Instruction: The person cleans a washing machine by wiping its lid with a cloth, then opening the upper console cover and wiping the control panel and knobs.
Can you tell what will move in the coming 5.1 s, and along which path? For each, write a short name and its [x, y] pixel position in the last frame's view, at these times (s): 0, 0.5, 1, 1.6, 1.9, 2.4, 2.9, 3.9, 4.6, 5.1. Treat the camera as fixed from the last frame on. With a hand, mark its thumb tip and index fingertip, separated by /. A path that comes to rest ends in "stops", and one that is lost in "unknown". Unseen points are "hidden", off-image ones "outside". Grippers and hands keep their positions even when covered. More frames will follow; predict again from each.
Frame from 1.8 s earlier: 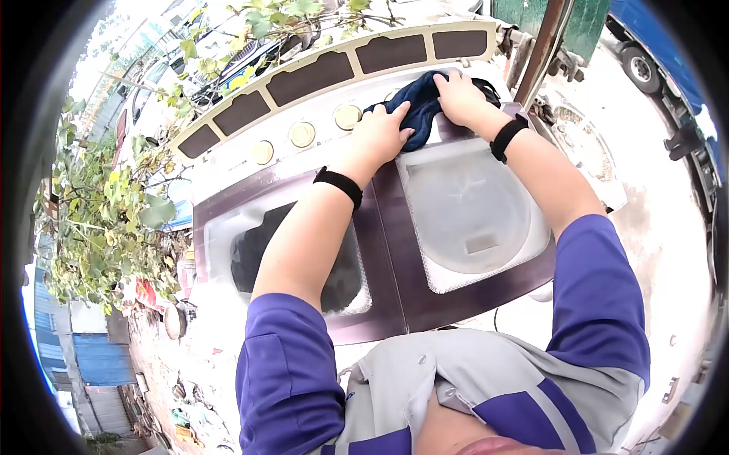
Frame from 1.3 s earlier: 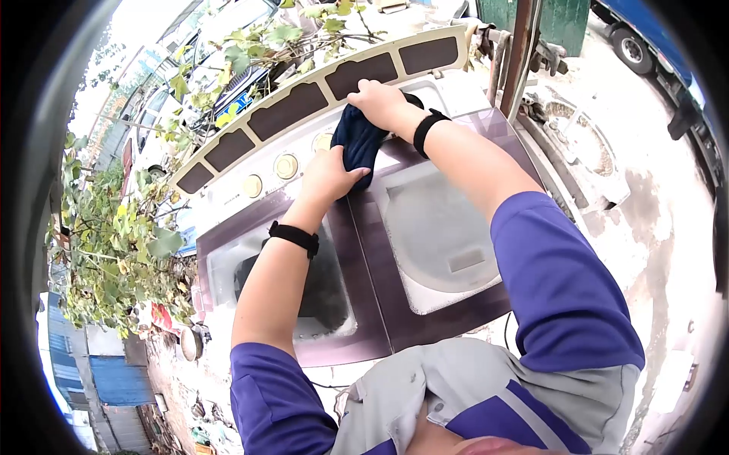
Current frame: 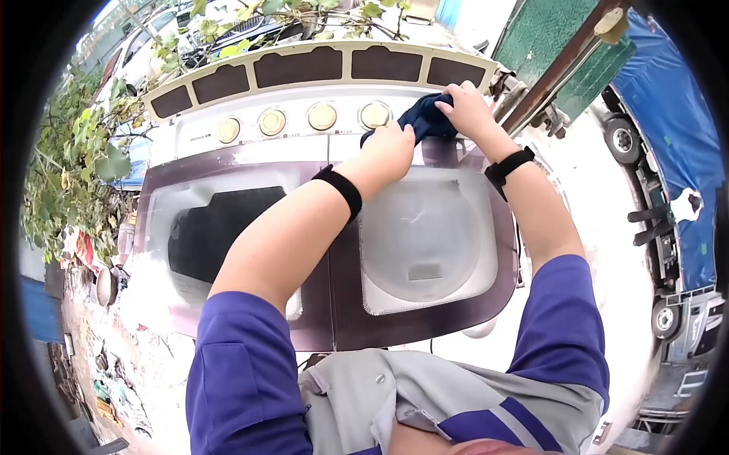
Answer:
dark blue cloth: [426, 117] [427, 115] [424, 131] [422, 130] [438, 118] [454, 104] [461, 157] [466, 117] [468, 117] [468, 95]
left hand: [400, 154]/[401, 140] [413, 150]/[408, 135] [406, 151]/[393, 148] [406, 150]/[400, 136] [400, 146]/[409, 117] [435, 126]/[438, 109] [461, 179]/[461, 156] [466, 143]/[466, 119] [465, 136]/[463, 117] [471, 111]/[462, 100]
right hand: [440, 103]/[446, 96] [445, 96]/[447, 91] [446, 119]/[453, 114] [447, 117]/[450, 113] [455, 108]/[461, 88] [461, 117]/[464, 102] [470, 164]/[472, 165] [479, 133]/[476, 117] [483, 139]/[480, 129] [475, 118]/[479, 112]

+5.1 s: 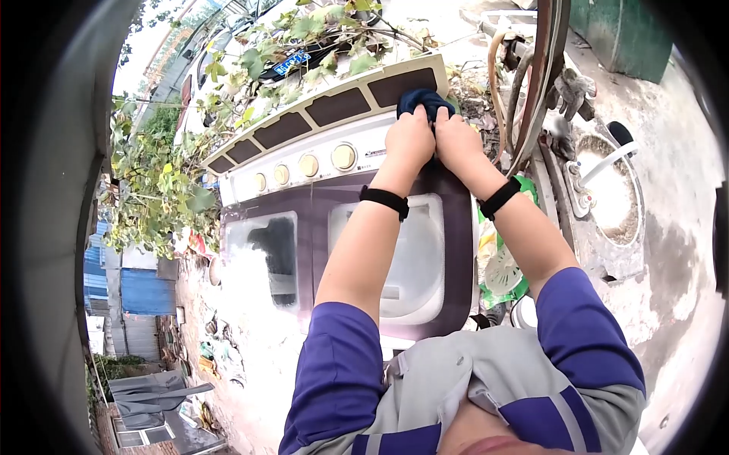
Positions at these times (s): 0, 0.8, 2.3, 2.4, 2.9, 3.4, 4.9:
dark blue cloth: [425, 106] [446, 156] [413, 144] [413, 149] [416, 148] [419, 153] [410, 146]
left hand: [429, 125]/[420, 113] [426, 170]/[431, 157] [378, 134]/[378, 126] [386, 132]/[387, 123] [405, 158]/[400, 148] [401, 159]/[400, 153] [426, 183]/[401, 168]
right hand: [441, 129]/[447, 119] [466, 158]/[473, 140] [468, 120]/[457, 107] [456, 123]/[441, 111] [428, 151]/[426, 132] [431, 155]/[431, 137] [430, 131]/[416, 124]

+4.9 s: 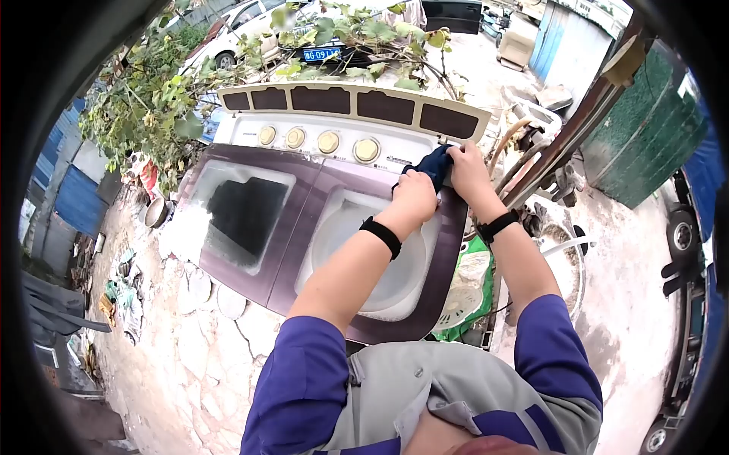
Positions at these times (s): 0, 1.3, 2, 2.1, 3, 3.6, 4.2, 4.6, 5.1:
dark blue cloth: [434, 167] [429, 146] [445, 160] [453, 169] [467, 173] [461, 165] [458, 169] [459, 174] [458, 177]
left hand: [433, 202]/[417, 181] [437, 196]/[434, 178] [434, 201]/[439, 188] [434, 201]/[439, 190] [462, 177]/[469, 162] [446, 155]/[448, 145] [451, 174]/[450, 162] stops
right hand: [457, 163]/[448, 153] [432, 160]/[419, 147] [452, 178]/[457, 157] [459, 187]/[465, 172] [471, 186]/[468, 180] [469, 188]/[467, 182] [461, 178]/[464, 175] [459, 188]/[464, 189] [465, 198]/[467, 185]

